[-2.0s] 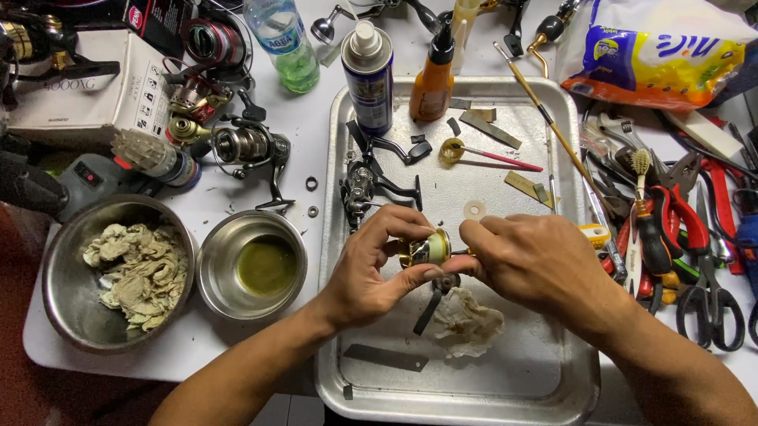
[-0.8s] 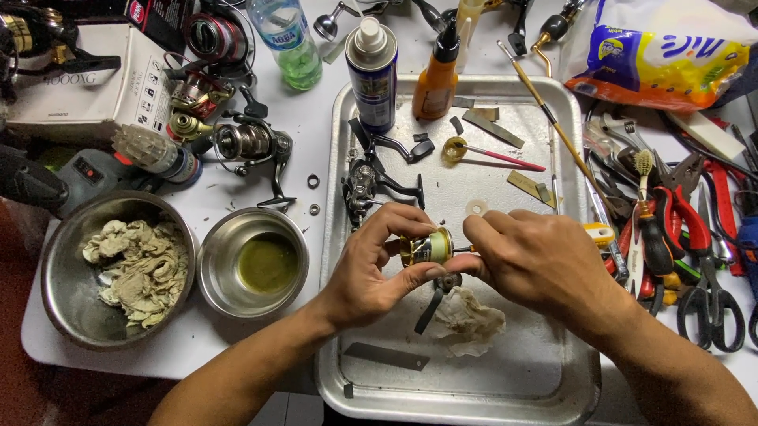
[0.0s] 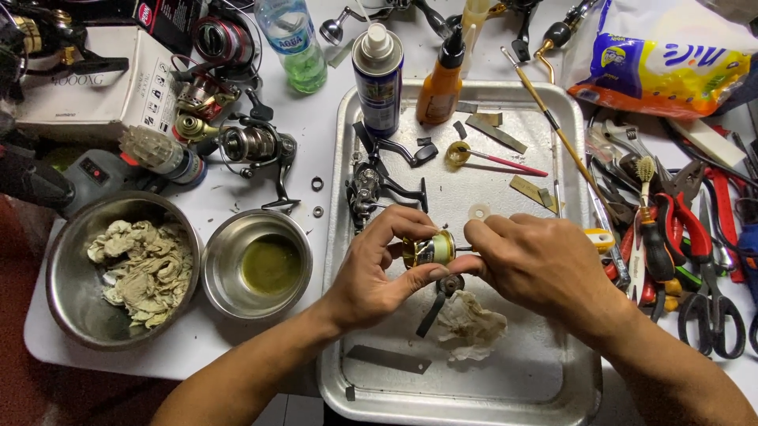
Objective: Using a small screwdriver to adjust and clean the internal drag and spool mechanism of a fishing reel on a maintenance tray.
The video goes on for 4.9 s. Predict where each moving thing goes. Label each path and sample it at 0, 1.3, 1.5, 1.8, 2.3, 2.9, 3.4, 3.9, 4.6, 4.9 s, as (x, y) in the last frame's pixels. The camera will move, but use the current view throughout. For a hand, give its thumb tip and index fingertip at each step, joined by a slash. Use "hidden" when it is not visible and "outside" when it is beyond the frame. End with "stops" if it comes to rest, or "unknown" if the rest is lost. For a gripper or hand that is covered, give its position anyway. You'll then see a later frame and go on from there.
gold fishing reel spool with pale line: (432, 248) (425, 249) (415, 252) (417, 262) (414, 268) (413, 269) (407, 268) (414, 271) stops
small yellow-handled screwdriver: (535, 244) (529, 257) (527, 254) (526, 258) (517, 262) (518, 261) (516, 261) (520, 260) stops
left hand: (440, 271)/(430, 235) (424, 247)/(448, 221) (442, 271)/(442, 235) (449, 284)/(444, 244) (447, 286)/(443, 250) (446, 285)/(437, 255) (440, 282)/(435, 258) (444, 289)/(438, 258) (444, 287)/(441, 256) (447, 293)/(444, 255)
right hand: (448, 270)/(490, 244) (480, 250)/(493, 241) (472, 256)/(477, 241) (471, 269)/(476, 260) (462, 283)/(469, 273) (458, 281)/(463, 271) (452, 276)/(458, 266) (458, 281)/(462, 274) stops

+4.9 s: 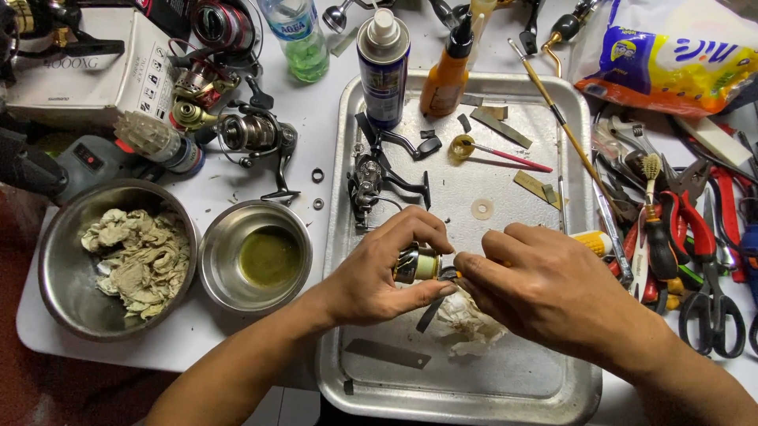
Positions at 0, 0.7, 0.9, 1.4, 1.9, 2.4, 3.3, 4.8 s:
right hand: (461, 277)/(470, 271) (461, 279)/(466, 269) (457, 271)/(468, 265) (459, 279)/(467, 266) (459, 280)/(465, 270) (457, 271)/(465, 263) (456, 267)/(455, 253) (456, 274)/(462, 263)

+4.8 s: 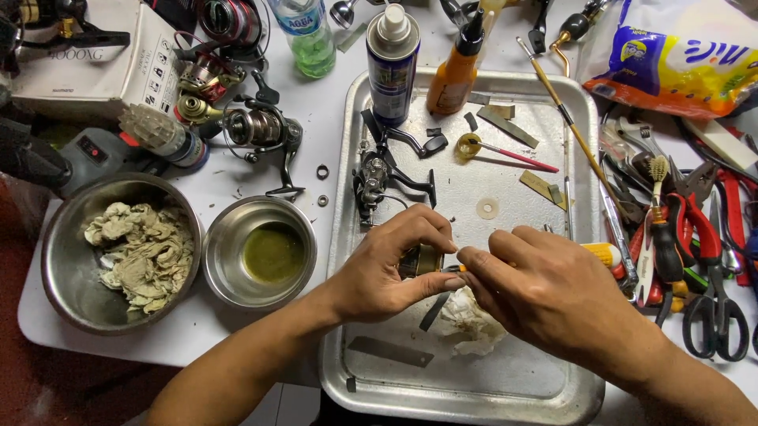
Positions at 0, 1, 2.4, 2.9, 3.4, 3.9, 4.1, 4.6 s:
gold fishing reel spool with pale line: (420, 259) (416, 254) (412, 248) (414, 249) (428, 250) (432, 251) (437, 252) (435, 256)
small yellow-handled screwdriver: (532, 262) (529, 261) (525, 259) (525, 263) (525, 265) (535, 269) (537, 270) (515, 262)
left hand: (459, 281)/(451, 252) (454, 273)/(447, 252) (448, 269)/(441, 235) (415, 228)/(429, 224) (440, 271)/(439, 225) (445, 271)/(436, 239) (444, 273)/(440, 235) (449, 284)/(446, 231)
right hand: (464, 273)/(470, 263) (458, 262)/(472, 261) (479, 258)/(478, 242) (477, 260)/(475, 246) (453, 292)/(481, 257) (453, 287)/(491, 275) (464, 288)/(499, 260) (451, 286)/(455, 241)

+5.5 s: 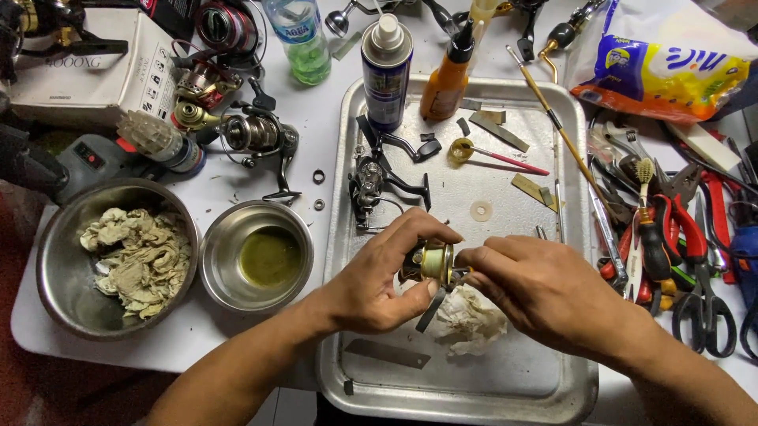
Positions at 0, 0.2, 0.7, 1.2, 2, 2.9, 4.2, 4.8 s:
gold fishing reel spool with pale line: (430, 263) (427, 265) (427, 267) (424, 266) (428, 273) (421, 271) stops
small yellow-handled screwdriver: (521, 272) (518, 270) (524, 271) (529, 268) (537, 272) (530, 271) stops
left hand: (429, 288)/(453, 240) (425, 288)/(453, 245) (430, 286)/(455, 247) (450, 288)/(451, 248) (453, 296)/(454, 260) (449, 292)/(448, 256) (450, 291)/(448, 268) (451, 293)/(446, 269)
right hand: (470, 281)/(464, 265) (466, 289)/(461, 271) (465, 289)/(462, 267) (462, 284)/(468, 272) (467, 288)/(471, 270) (459, 278)/(460, 265) (458, 274)/(470, 276) (457, 269)/(474, 275)

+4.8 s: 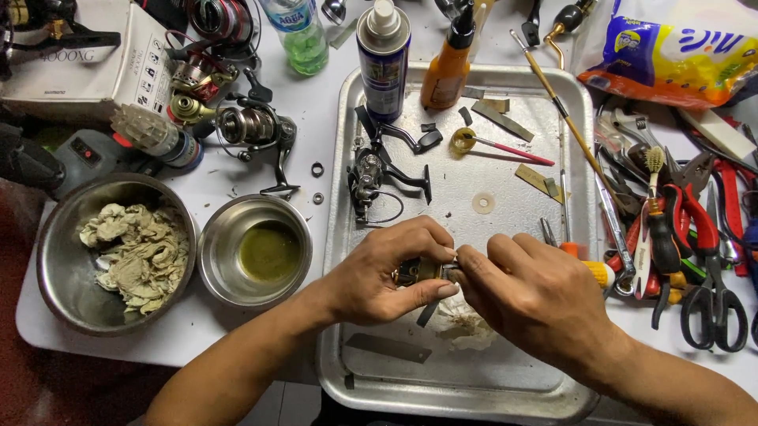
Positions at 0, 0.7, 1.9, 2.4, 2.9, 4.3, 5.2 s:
left hand: (452, 289)/(447, 264) (444, 308)/(452, 262) (441, 308)/(458, 277) (440, 307)/(456, 277) (439, 306)/(459, 280) (436, 306)/(458, 277) (446, 310)/(453, 241)
right hand: (459, 264)/(476, 271) (472, 285)/(478, 274) (458, 292)/(444, 282) (457, 289)/(442, 279) (464, 288)/(446, 277) (456, 293)/(444, 278) (477, 286)/(480, 260)

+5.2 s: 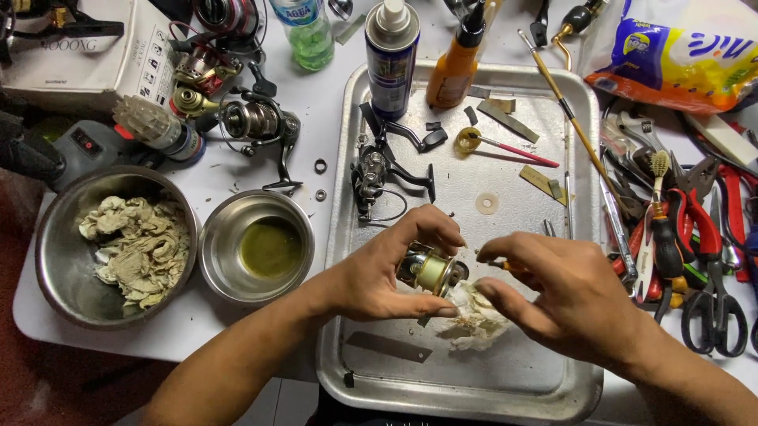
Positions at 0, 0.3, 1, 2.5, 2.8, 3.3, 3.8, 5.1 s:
gold fishing reel spool with pale line: (429, 270) (437, 276) (433, 263) (438, 273) (438, 273) (435, 267) (439, 269) (448, 275)
small yellow-handled screwdriver: (533, 275) (508, 283) (508, 288) (535, 282) (536, 276) (532, 285) stops
left hand: (450, 311)/(459, 241) (456, 303)/(461, 252) (447, 284)/(448, 213) (436, 292)/(459, 260) (426, 294)/(447, 241) (419, 282)/(444, 231) (426, 256)/(451, 237) (459, 303)/(457, 260)
right hand: (481, 287)/(485, 261) (447, 300)/(476, 278) (453, 300)/(463, 268) (492, 278)/(486, 268) (497, 274)/(492, 263) (481, 287)/(479, 271) (491, 283)/(488, 263) (496, 285)/(502, 280)

